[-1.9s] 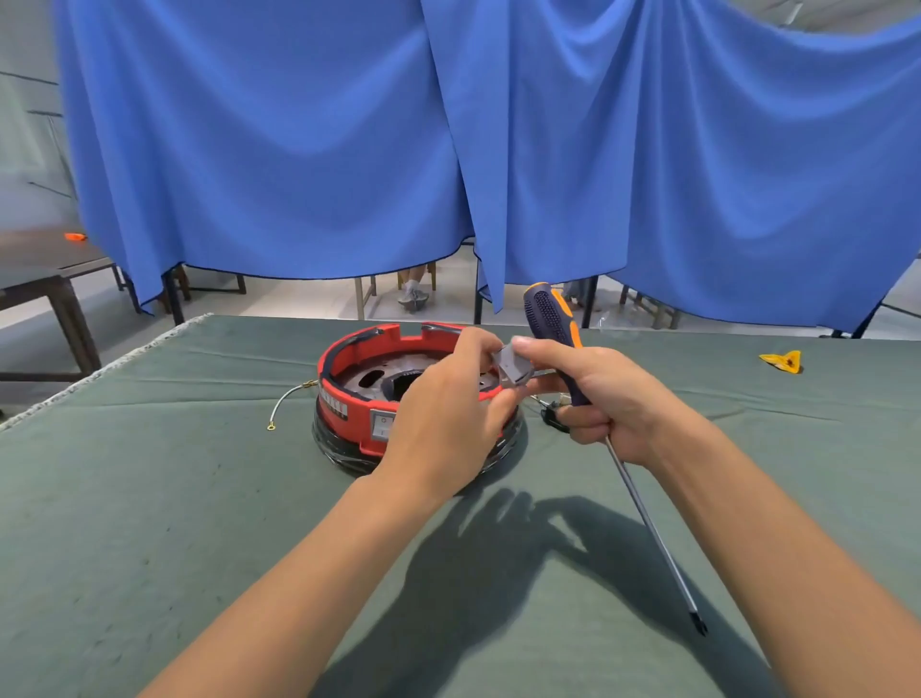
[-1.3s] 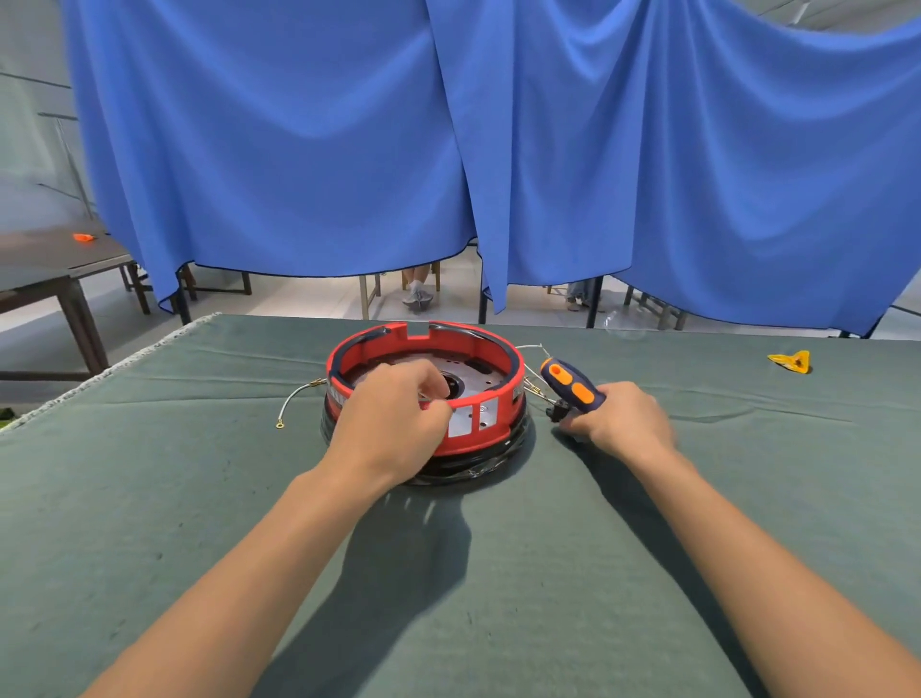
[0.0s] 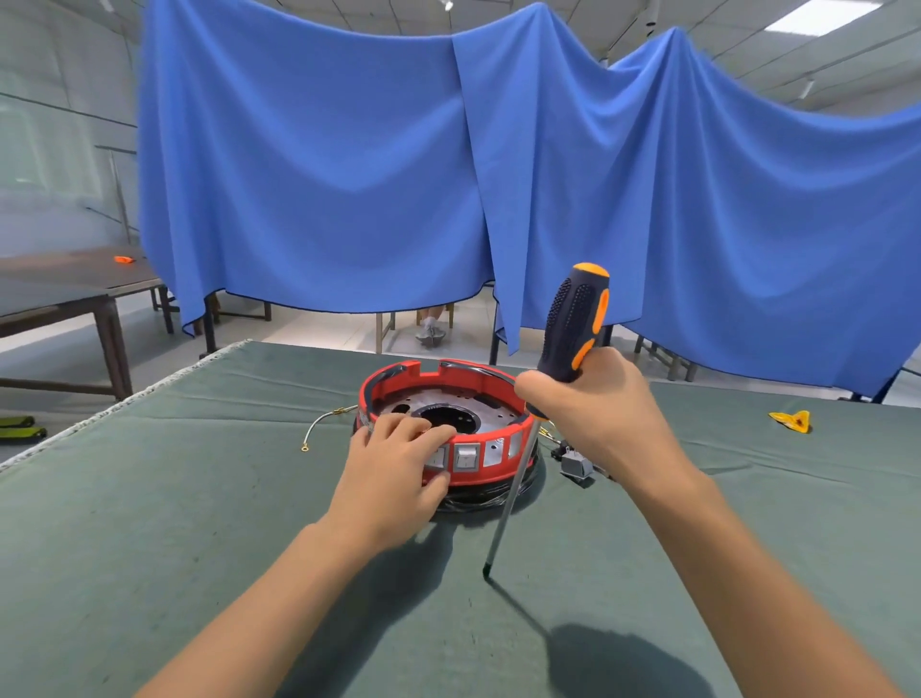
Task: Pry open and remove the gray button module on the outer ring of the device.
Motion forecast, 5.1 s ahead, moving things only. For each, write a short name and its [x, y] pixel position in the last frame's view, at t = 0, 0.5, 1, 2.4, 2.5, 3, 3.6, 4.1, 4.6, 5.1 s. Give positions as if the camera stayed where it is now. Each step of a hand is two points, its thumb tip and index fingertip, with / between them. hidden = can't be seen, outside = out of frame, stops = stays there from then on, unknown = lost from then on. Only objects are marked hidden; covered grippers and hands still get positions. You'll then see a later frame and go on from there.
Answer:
navy and orange screwdriver: [547, 389] [563, 320] [557, 328] [499, 283] [498, 284] [531, 285] [530, 288] [522, 295] [432, 320] [452, 299]
left hand: [446, 464]/[455, 417] [450, 471]/[457, 430] [457, 464]/[457, 427] [477, 485]/[457, 445] [474, 484]/[456, 444] [468, 484]/[454, 436] [468, 478]/[452, 431] [467, 479]/[454, 429] [470, 480]/[446, 430] [469, 480]/[448, 433]
right hand: [524, 380]/[551, 405] [546, 306]/[593, 332] [543, 311]/[588, 342] [494, 272]/[505, 284] [492, 269]/[505, 284] [516, 267]/[538, 296] [515, 272]/[544, 300] [509, 280]/[540, 302] [416, 301]/[441, 319] [440, 284]/[469, 294]

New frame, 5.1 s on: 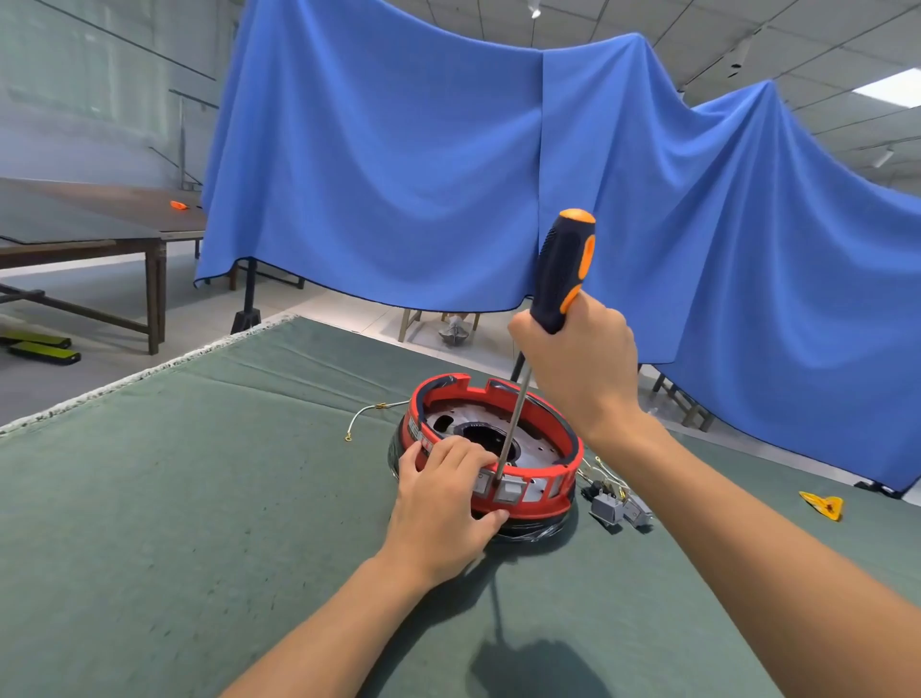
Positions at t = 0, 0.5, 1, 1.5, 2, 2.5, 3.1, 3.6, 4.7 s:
navy and orange screwdriver: [540, 337] [495, 330] [464, 323] [488, 348] [464, 353] [659, 382] [709, 499] [666, 506] [674, 475]
left hand: [510, 508]/[496, 457] [511, 502]/[492, 448] [510, 507]/[490, 456] [512, 500]/[490, 455] [511, 500]/[482, 463] [508, 497]/[491, 459] [509, 499]/[491, 462] [511, 522]/[498, 461] [523, 491]/[509, 461]
right hand: [528, 318]/[560, 338] [482, 305]/[508, 319] [446, 301]/[471, 302] [468, 326]/[494, 336] [441, 325]/[468, 334] [649, 357]/[643, 389] [730, 481]/[725, 490] [680, 492]/[667, 500] [683, 450]/[678, 467]

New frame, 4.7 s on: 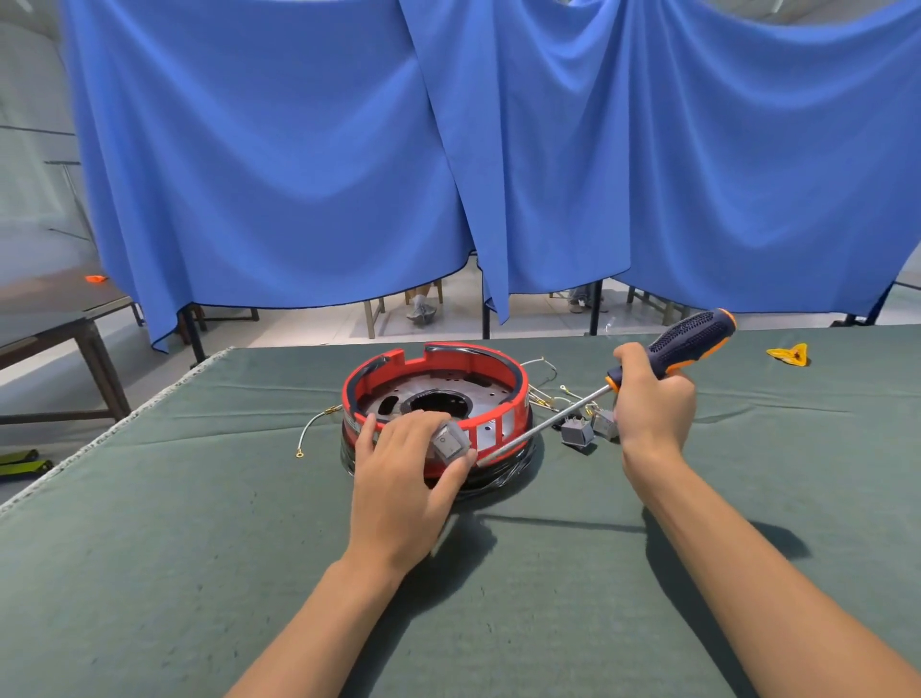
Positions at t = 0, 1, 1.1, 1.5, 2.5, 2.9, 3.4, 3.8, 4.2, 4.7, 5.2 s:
navy and orange screwdriver: [619, 379] [601, 426] [612, 430] [618, 435] [581, 374] [579, 337] [584, 328] [561, 312] [508, 266] [492, 339] [474, 273]
round red and metal appliance base: [436, 416] [435, 420] [436, 420] [438, 421] [454, 423] [452, 422] [452, 422] [450, 422] [442, 422] [432, 427] [433, 424]
gray button module: [449, 442] [565, 434] [574, 433] [574, 432] [604, 452] stops
left hand: [469, 448]/[453, 422] [450, 431]/[449, 393] [424, 431]/[430, 395] [401, 439]/[407, 405] [476, 467]/[462, 416] [476, 474]/[471, 417] [482, 461]/[474, 409] [487, 461]/[474, 413] [483, 462]/[463, 414] [476, 465]/[459, 412] [477, 464]/[459, 415]
right hand: [621, 351]/[620, 369] [557, 448]/[575, 446] [577, 450]/[596, 443] [580, 431]/[604, 433] [559, 362]/[593, 375] [565, 323]/[618, 344] [566, 314]/[608, 352] [535, 307]/[561, 334] [486, 248]/[523, 265] [462, 306]/[480, 314] [460, 252]/[501, 272]

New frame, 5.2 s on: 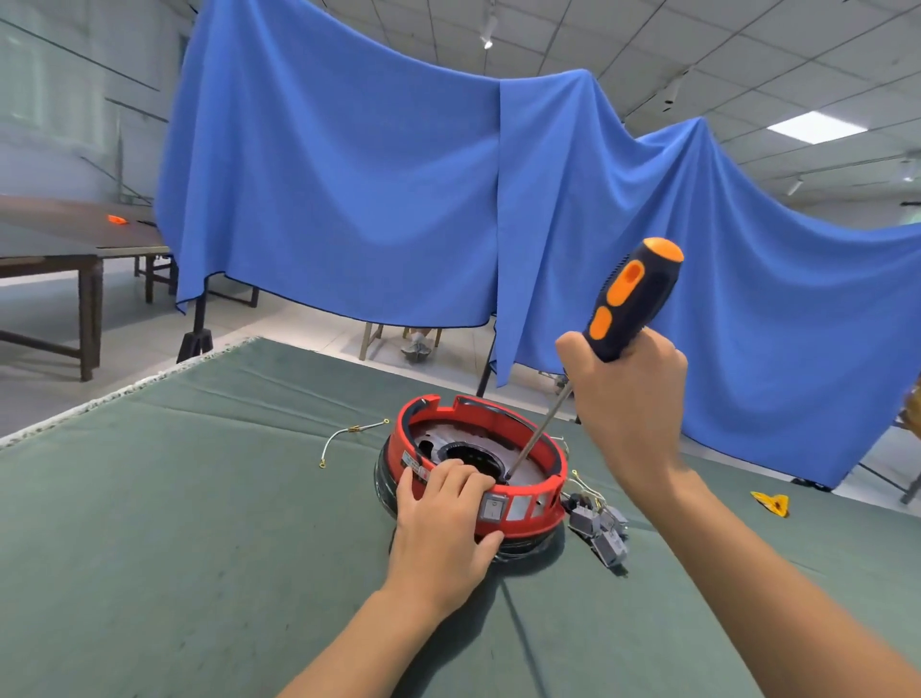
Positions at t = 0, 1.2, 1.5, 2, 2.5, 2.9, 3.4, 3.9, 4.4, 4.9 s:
navy and orange screwdriver: [586, 366] [578, 368] [546, 345] [526, 344] [583, 363] [543, 354] [469, 356] [488, 374] [445, 370] [447, 368]
left hand: [504, 527]/[497, 475] [504, 525]/[496, 474] [505, 524]/[497, 472] [506, 524]/[497, 472] [502, 525]/[492, 475] [503, 525]/[491, 473] [502, 529]/[477, 480] [496, 529]/[480, 470] [495, 524]/[480, 475] [496, 527]/[474, 478]
right hand: [576, 344]/[613, 374] [565, 350]/[603, 379] [539, 310]/[555, 340] [513, 315]/[527, 334] [576, 333]/[591, 371] [532, 328]/[562, 357] [450, 327]/[475, 347] [473, 346]/[507, 370] [423, 342]/[454, 358] [421, 340]/[455, 355]

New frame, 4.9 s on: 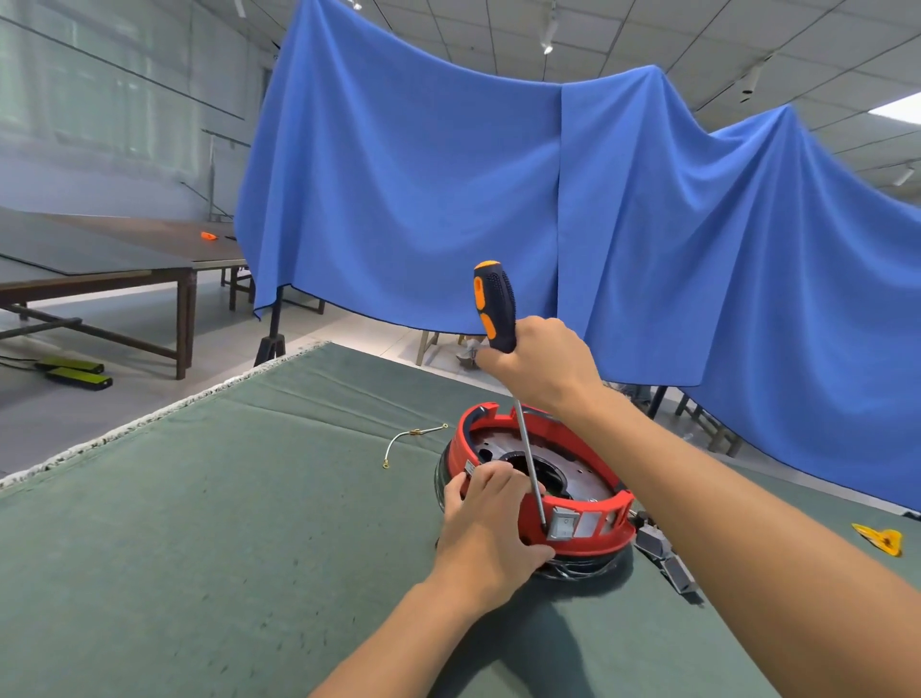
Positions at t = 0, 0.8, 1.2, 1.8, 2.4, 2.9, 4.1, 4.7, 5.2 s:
navy and orange screwdriver: [509, 374] [776, 529] [774, 546] [753, 578] [686, 535] [717, 557] [718, 552] [765, 499] [698, 558]
round red and metal appliance base: [537, 489] [549, 492] [556, 493] [556, 495] [557, 495] [557, 495] [553, 495] [570, 508] [570, 508]
gray button module: [561, 524] [561, 524] [561, 524] [561, 524] [561, 524] [561, 524] [560, 528] [588, 498] [617, 492]
left hand: [557, 539]/[535, 487] [546, 561]/[555, 501] [549, 557]/[554, 498] [555, 555]/[559, 499] [556, 560]/[563, 503] [557, 558]/[563, 501] [558, 556]/[566, 507] [609, 516]/[596, 474] [642, 518]/[629, 476]
right hand: [484, 345]/[518, 361] [802, 507]/[783, 515] [806, 532]/[779, 533] [789, 568]/[762, 567] [703, 522]/[696, 533] [746, 547]/[727, 556] [732, 534]/[714, 546] [754, 458]/[761, 473] [614, 487]/[626, 502]

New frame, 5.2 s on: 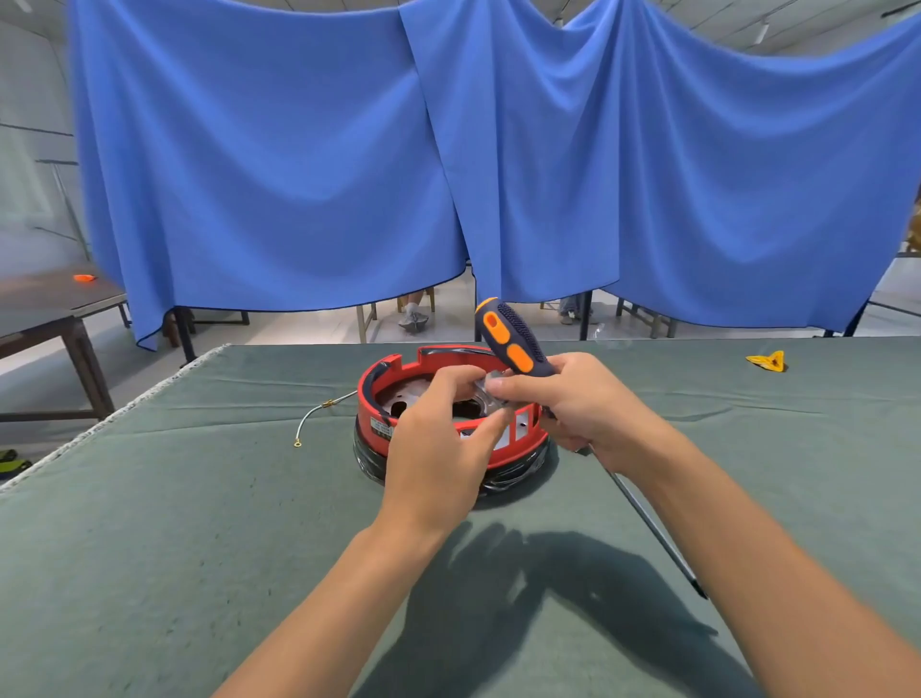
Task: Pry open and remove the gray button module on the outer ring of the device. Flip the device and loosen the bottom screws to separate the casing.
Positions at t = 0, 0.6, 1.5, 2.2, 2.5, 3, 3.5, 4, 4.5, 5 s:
navy and orange screwdriver: [568, 425] [618, 437] [624, 372] [640, 350] [612, 340] [519, 220] [427, 276] [446, 291] [445, 301] [391, 293]
round red and metal appliance base: [452, 420] [453, 422] [472, 402] [477, 449] [475, 455] [476, 490] [492, 526] [472, 535] stops
gray button module: [489, 391] [573, 434] hidden hidden hidden hidden hidden hidden hidden hidden
left hand: [513, 406]/[493, 373] [457, 437]/[446, 417] [370, 364]/[380, 370] [375, 432]/[379, 435] [358, 451]/[369, 445] [344, 446]/[386, 409] [345, 460]/[376, 460] [369, 435]/[414, 431] [370, 434]/[413, 431] [375, 432]/[414, 420]
right hand: [484, 387]/[498, 397] [588, 441]/[597, 434] [567, 327]/[585, 356] [624, 288]/[652, 349] [582, 289]/[629, 339] [489, 162]/[526, 219] [400, 227]/[443, 285] [419, 247]/[456, 299] [422, 258]/[451, 307] [362, 266]/[383, 293]

